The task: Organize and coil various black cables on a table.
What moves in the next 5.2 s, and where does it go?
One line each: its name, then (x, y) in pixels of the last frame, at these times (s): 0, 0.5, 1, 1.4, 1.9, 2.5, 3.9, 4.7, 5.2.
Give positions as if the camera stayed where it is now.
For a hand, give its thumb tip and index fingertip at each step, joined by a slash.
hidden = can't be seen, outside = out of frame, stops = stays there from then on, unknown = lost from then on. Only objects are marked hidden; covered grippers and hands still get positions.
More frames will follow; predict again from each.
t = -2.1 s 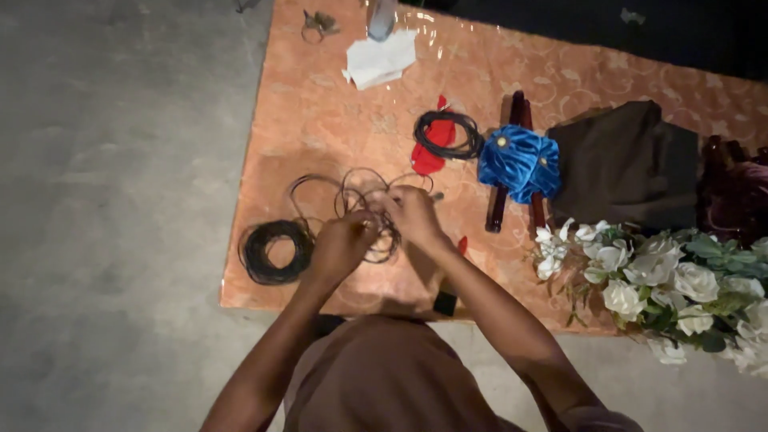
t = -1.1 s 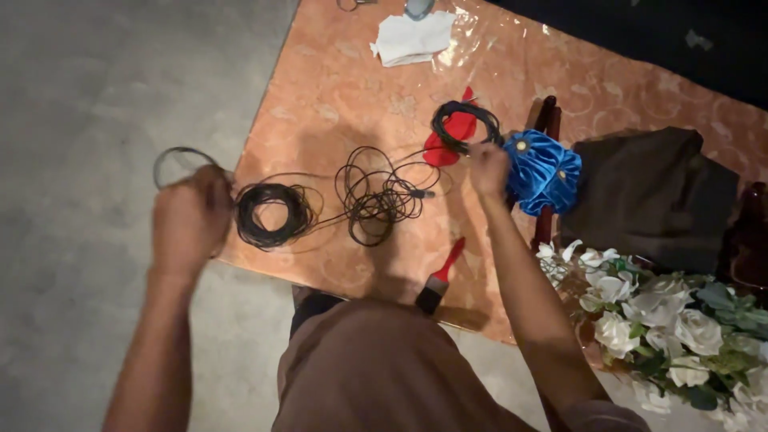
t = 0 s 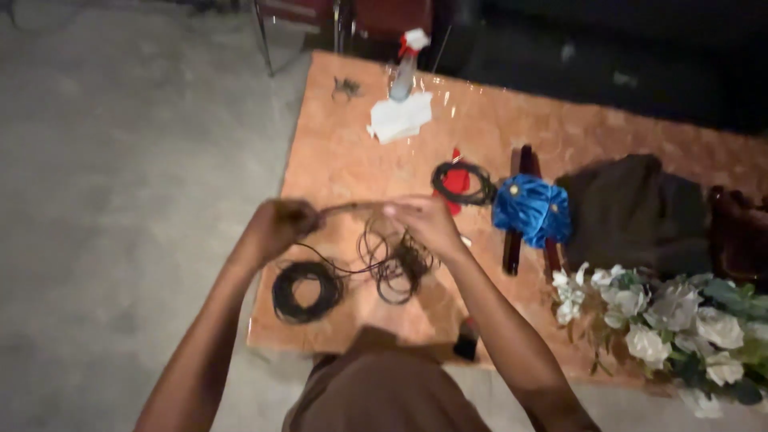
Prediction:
large coil of thin black cable: (306, 292) (306, 292) (309, 269) (305, 262) (305, 266) (306, 263) (291, 283) stops
tangled black cable with connectors: (396, 254) (397, 242) (388, 232) (381, 227) (380, 227) (388, 228) (373, 246) (368, 253) (376, 256)
left hand: (321, 218)/(317, 224) (321, 230)/(326, 216) (288, 269)/(264, 267) (292, 264)/(297, 256) (288, 256)/(294, 259) (294, 254)/(288, 260) (362, 214)/(353, 195) (368, 206)/(368, 204) (357, 206)/(353, 213)
right hand: (387, 209)/(383, 205) (403, 185)/(400, 182) (397, 185)/(397, 185) (364, 194)/(360, 189) (393, 288)/(377, 281) (466, 227)/(459, 225) (424, 201)/(416, 201) (429, 191)/(437, 160) (483, 167)/(496, 144)

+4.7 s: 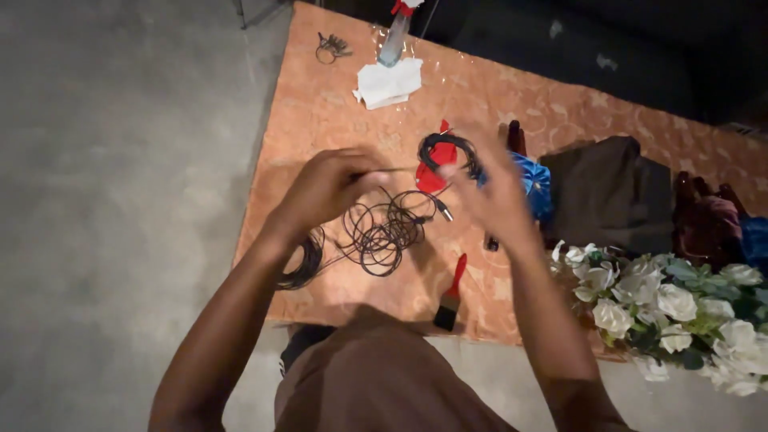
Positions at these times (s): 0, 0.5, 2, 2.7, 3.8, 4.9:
large coil of thin black cable: (300, 258) (300, 258) (288, 248) (290, 200) (281, 183) (320, 208)
tangled black cable with connectors: (384, 228) (393, 231) (370, 213) (374, 196) (387, 225) (384, 226)
left hand: (378, 179)/(376, 177) (366, 178)/(361, 186) (273, 248)/(247, 249) (261, 181)/(270, 189) (238, 145)/(241, 170) (309, 178)/(303, 206)
right hand: (450, 163)/(459, 130) (506, 139)/(519, 115) (397, 183)/(399, 166) (296, 232)/(291, 202) (407, 270)/(397, 267) (396, 190)/(397, 191)

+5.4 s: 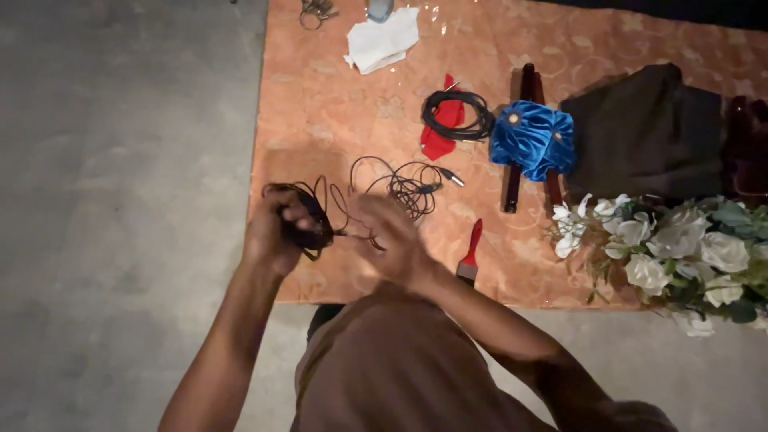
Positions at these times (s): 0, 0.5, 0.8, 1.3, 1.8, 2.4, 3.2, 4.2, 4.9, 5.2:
large coil of thin black cable: (300, 217) (260, 198) (244, 199) (288, 201) (181, 114) (84, 67) hidden (245, 182) (286, 237) (270, 256)
tangled black cable with connectors: (402, 194) (396, 193) (409, 218) (341, 191) (368, 213) (371, 194) (412, 201) (409, 199) (417, 208) (419, 216)
left hand: (290, 191)/(286, 196) (217, 185)/(215, 204) (213, 194)/(207, 211) (304, 177)/(312, 186) (180, 87)/(174, 120) (29, 31)/(35, 72) unknown
right hand: (346, 246)/(350, 204) (350, 234)/(359, 236) (403, 208)/(405, 210) (324, 208)/(315, 192) (367, 204)/(360, 185) (413, 166)/(405, 174) (466, 199)/(467, 203) (463, 175)/(453, 170) (469, 180)/(457, 170) (430, 179)/(422, 173)

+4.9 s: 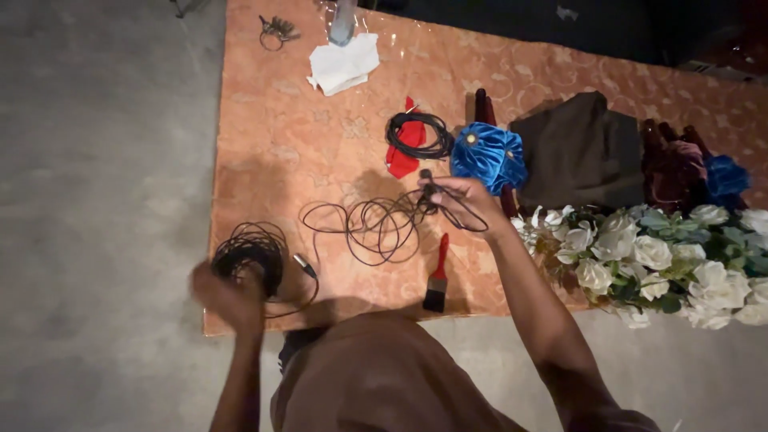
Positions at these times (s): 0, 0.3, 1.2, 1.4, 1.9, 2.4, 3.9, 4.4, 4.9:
large coil of thin black cable: (250, 262) (243, 280) (243, 280) (243, 280) (243, 280) (243, 280) (243, 280) (246, 267) (240, 263)
tangled black cable with connectors: (384, 223) (387, 231) (371, 249) (368, 248) (359, 238) (355, 221) (369, 238) (317, 237) (316, 239)
left hand: (253, 267)/(248, 260) (371, 210)/(367, 182) (356, 218)/(361, 210) (353, 217)/(352, 208) (335, 196)/(337, 195) (300, 187)/(306, 190) (359, 205)/(348, 201) (213, 265)/(220, 259) (230, 276)/(193, 271)
right hand: (433, 194)/(420, 185) (397, 195)/(388, 189) (374, 226)/(370, 215) (368, 219)/(360, 202) (374, 205)/(365, 189) (439, 154)/(432, 149) (387, 174)/(378, 172) (416, 122)/(406, 119) (347, 195)/(337, 198)

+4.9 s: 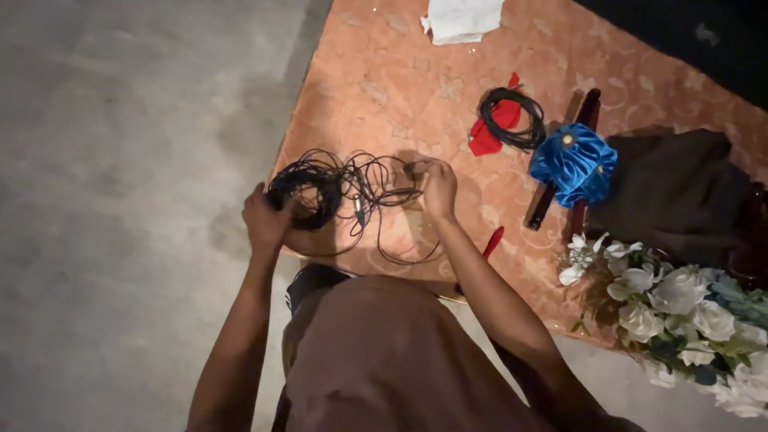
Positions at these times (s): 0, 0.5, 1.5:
large coil of thin black cable: (306, 193) (329, 192) (343, 179)
tangled black cable with connectors: (384, 196) (390, 195) (409, 96)
left hand: (292, 202)/(260, 185) (319, 203)/(291, 194) (387, 161)/(362, 111)
right hand: (431, 162)/(420, 162) (384, 186)/(391, 174) (467, 78)/(463, 64)

